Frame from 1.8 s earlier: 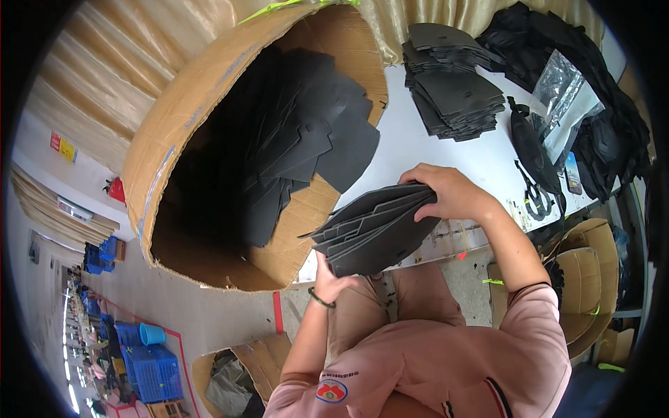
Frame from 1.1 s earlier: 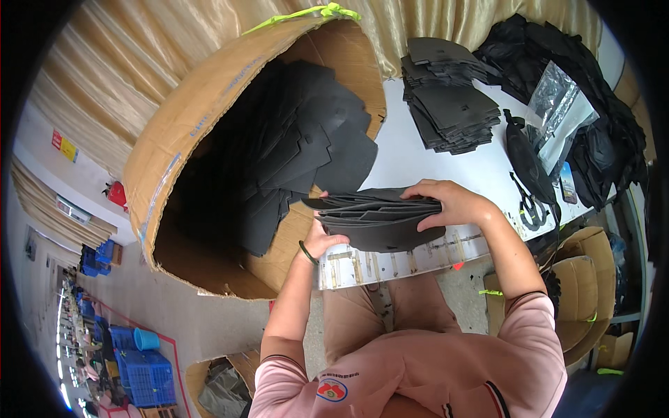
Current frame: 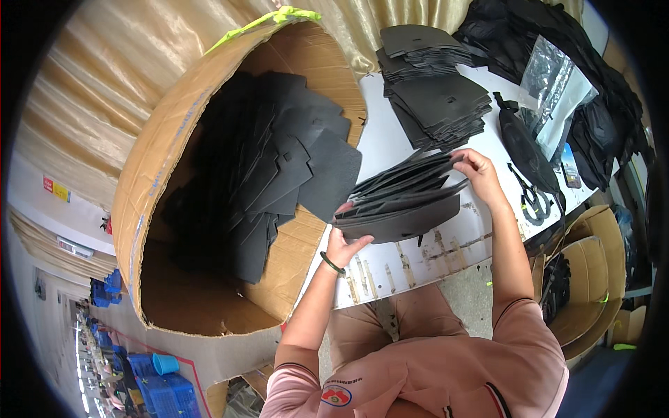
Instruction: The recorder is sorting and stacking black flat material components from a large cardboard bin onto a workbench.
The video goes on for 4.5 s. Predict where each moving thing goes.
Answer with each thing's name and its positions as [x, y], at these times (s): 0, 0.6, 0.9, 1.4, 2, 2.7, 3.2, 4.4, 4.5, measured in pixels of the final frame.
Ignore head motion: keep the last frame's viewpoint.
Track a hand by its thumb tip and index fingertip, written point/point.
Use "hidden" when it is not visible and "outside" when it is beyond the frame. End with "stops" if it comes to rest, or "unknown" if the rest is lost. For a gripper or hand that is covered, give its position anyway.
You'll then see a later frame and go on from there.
thick stack of black foam panels: [399, 205] [388, 191] [394, 191] [400, 210] [379, 210] [386, 216] [416, 189] [393, 217] [393, 217]
left hand: [372, 240]/[358, 212] [363, 218]/[319, 172] [366, 219]/[349, 191] [376, 252]/[345, 209] [368, 251]/[337, 218] [372, 257]/[353, 225] [372, 257]/[352, 225] [361, 259]/[351, 226] [359, 261]/[352, 225]
right hand: [456, 169]/[453, 163] [436, 169]/[432, 165] [437, 156]/[433, 150] [445, 177]/[440, 170] [429, 229]/[427, 190] [422, 199]/[402, 200] [367, 235]/[369, 231] [371, 306]/[370, 299] [367, 303]/[366, 296]

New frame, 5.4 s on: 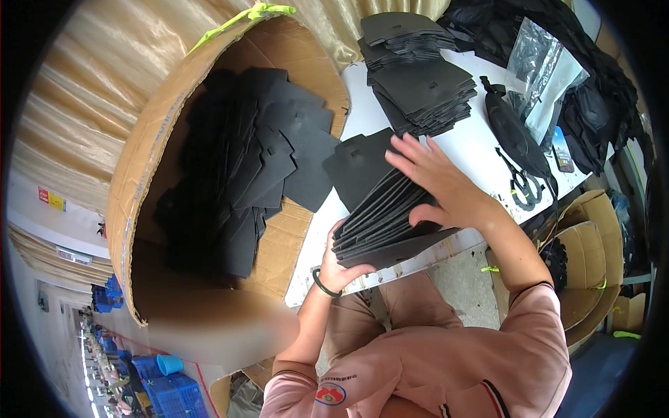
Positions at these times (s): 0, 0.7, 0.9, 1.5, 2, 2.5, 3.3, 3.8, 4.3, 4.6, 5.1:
thick stack of black foam panels: [387, 222] [386, 222] [388, 226] [383, 250] [415, 93] [425, 79] [425, 79] [425, 79] [425, 79] hidden hidden
thin stack of black foam panels: [361, 163] [361, 163] [361, 163] [361, 163] [373, 170] [377, 172] [366, 193] [347, 193] [385, 232] [407, 51] [421, 70]
left hand: [376, 274]/[350, 224] [370, 273]/[344, 231] [376, 269]/[360, 239] [369, 286]/[357, 262] [355, 149]/[360, 132] [343, 185]/[337, 193] [344, 222]/[327, 204] [331, 222]/[325, 207] [349, 245]/[368, 236] [292, 183]/[290, 174] [233, 191]/[194, 176]
right hand: [408, 227]/[391, 166] [437, 240]/[439, 162] [443, 231]/[448, 167] [426, 274]/[426, 223] [487, 96]/[494, 83] [488, 108]/[494, 113] [410, 186]/[413, 171] [404, 225]/[404, 195] [413, 195]/[404, 157] [457, 61]/[459, 61] [452, 161]/[456, 145]

